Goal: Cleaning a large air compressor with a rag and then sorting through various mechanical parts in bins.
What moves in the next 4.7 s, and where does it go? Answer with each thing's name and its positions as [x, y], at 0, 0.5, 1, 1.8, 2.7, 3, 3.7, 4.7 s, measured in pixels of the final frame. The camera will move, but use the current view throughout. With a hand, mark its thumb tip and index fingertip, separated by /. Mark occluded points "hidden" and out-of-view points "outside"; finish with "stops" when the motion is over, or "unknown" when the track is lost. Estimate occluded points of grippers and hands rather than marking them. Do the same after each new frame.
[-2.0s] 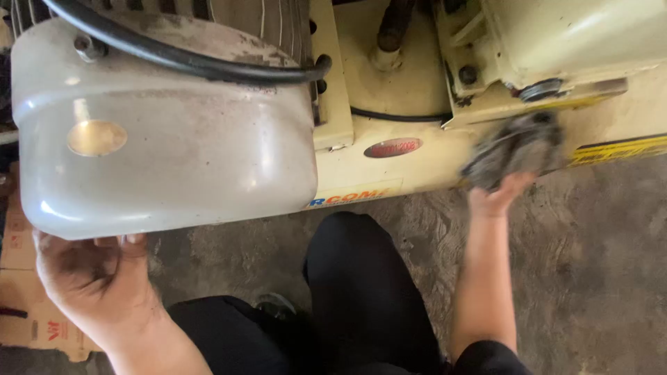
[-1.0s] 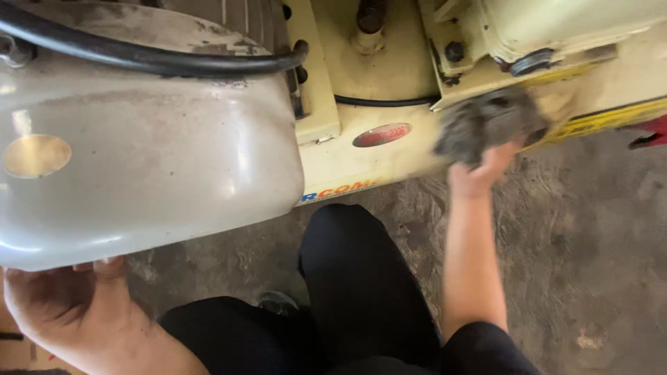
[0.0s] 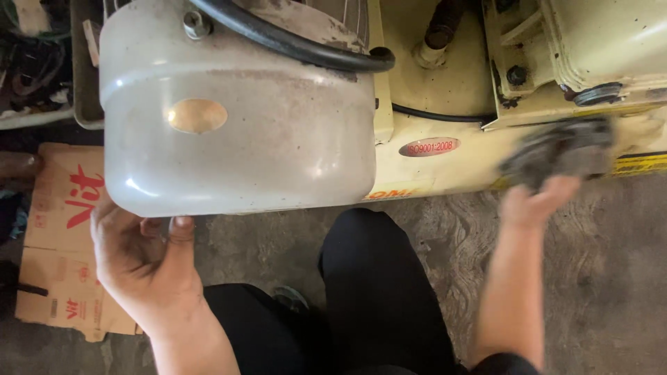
dirty gray rag: [560, 152] [487, 179] [464, 108] [458, 67] [467, 91] [469, 31] [483, 178] [457, 94]
left hand: [189, 207]/[150, 198] [194, 210]/[159, 202] [196, 208]/[168, 204] [190, 222]/[158, 206] [196, 223]/[180, 215] [195, 229]/[178, 220] [183, 227]/[169, 217] [208, 225]/[194, 223]
right hand: [536, 165]/[560, 148] [461, 190]/[488, 166] [432, 154]/[449, 131] [456, 90]/[461, 60] [456, 125]/[467, 78] [447, 68]/[466, 50] [470, 200]/[478, 172] [429, 125]/[443, 99]

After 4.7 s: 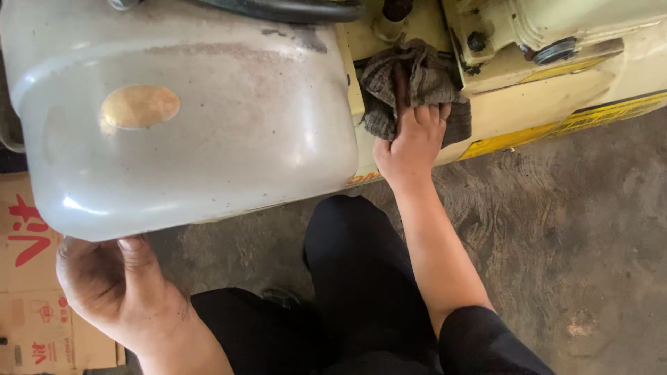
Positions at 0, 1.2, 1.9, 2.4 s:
dirty gray rag: [413, 87] [505, 124] [399, 169] [561, 118]
left hand: [135, 234]/[115, 232] [153, 240]/[136, 224] [176, 247]/[134, 230] [153, 246]/[137, 218]
right hand: [385, 118]/[399, 92] [498, 138]/[516, 119] [360, 187]/[363, 163] [519, 127]/[539, 128]

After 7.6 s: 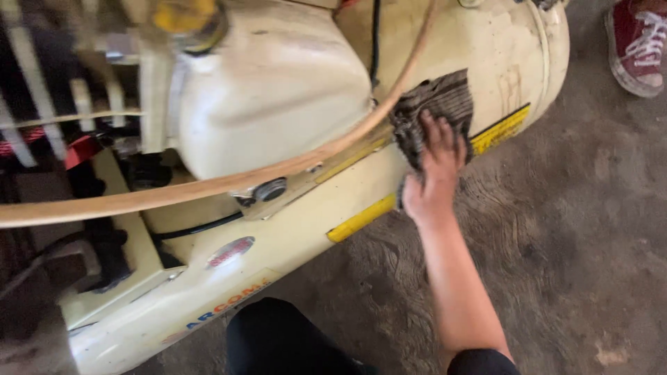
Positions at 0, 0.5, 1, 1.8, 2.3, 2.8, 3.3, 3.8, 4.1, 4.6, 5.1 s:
dirty gray rag: [436, 111] [444, 95] [391, 255] [518, 20] [366, 158] [388, 110] [409, 154] [496, 72] [417, 124] [374, 42] [339, 135]
right hand: [416, 156]/[410, 125] [425, 123]/[428, 88] [403, 265]/[392, 248] [361, 121]/[444, 17] [338, 205]/[331, 152] [338, 184]/[348, 119] [373, 175]/[385, 138] [424, 136]/[483, 74] [383, 164]/[398, 111] [320, 165]/[327, 91] [307, 183]/[304, 153]

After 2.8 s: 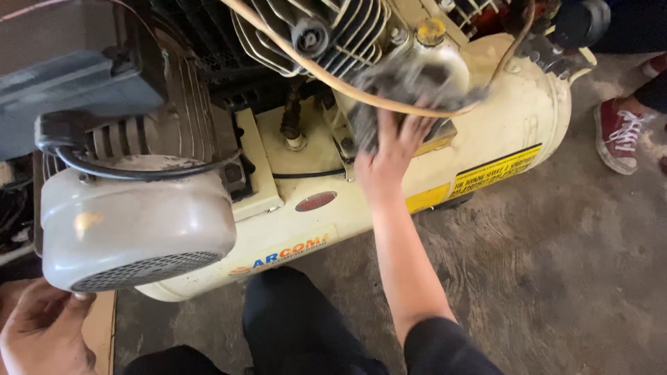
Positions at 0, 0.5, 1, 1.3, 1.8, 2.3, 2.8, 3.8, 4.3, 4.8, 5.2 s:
dirty gray rag: [401, 94] [410, 120] [450, 84] [416, 110] [397, 68] [374, 120] [374, 149] [125, 280] [29, 336] outside [57, 313]
left hand: [90, 290]/[77, 284] [90, 282]/[75, 272] [91, 290]/[86, 293] [109, 267]/[99, 264] [118, 264]/[107, 263] [122, 273]/[103, 267] [129, 262]/[103, 259] [90, 310]/[111, 285] outside outside [88, 312]/[53, 303]
right hand: [375, 130]/[384, 95] [392, 131]/[399, 112] [418, 113]/[445, 86] [397, 130]/[407, 104] [367, 124]/[375, 88] [352, 148]/[354, 129] [372, 171]/[378, 151] [121, 295]/[110, 279] [68, 354]/[22, 323] [184, 297]/[173, 298] [182, 296]/[176, 289]

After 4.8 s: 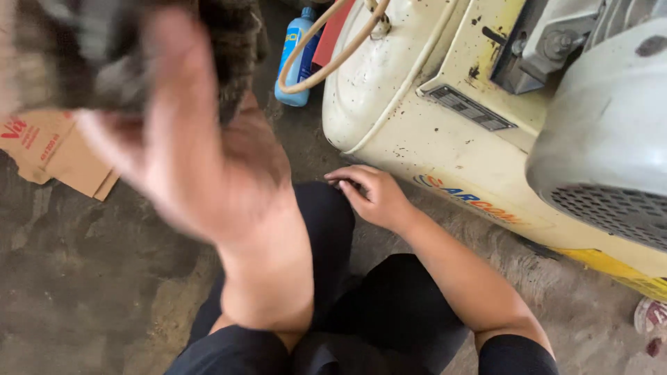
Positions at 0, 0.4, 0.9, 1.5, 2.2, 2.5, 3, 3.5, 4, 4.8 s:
dirty gray rag: [125, 52] [306, 109] [326, 26] [286, 43] [310, 108] [303, 109] [295, 109] [275, 41] [313, 120] [299, 114]
left hand: [196, 69]/[113, 15] [323, 137]/[328, 97] [331, 88]/[349, 68] [294, 83]/[304, 75] [315, 128]/[328, 122] [352, 81]/[371, 63] [287, 128]/[293, 123] [273, 49]/[270, 21] [304, 116]/[310, 109] [291, 106]/[293, 95]
right hand: [344, 185]/[333, 175] [340, 182]/[333, 167] [343, 191]/[333, 170] [343, 183]/[331, 161] [335, 183]/[325, 159] [339, 179]/[334, 155] stops

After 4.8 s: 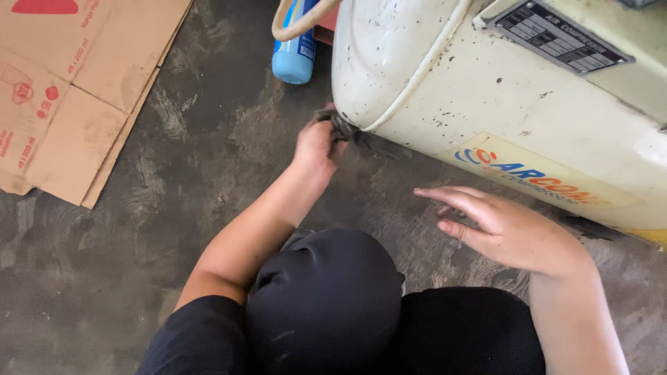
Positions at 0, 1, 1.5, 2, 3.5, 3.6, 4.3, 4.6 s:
dirty gray rag: [341, 127] [387, 89] hidden hidden hidden hidden hidden hidden
left hand: [331, 118]/[333, 104] [393, 131]/[409, 93] outside outside unknown
right hand: [434, 226]/[414, 187] [446, 225]/[429, 193] [450, 223]/[432, 191] [459, 226]/[439, 191] outside outside unknown

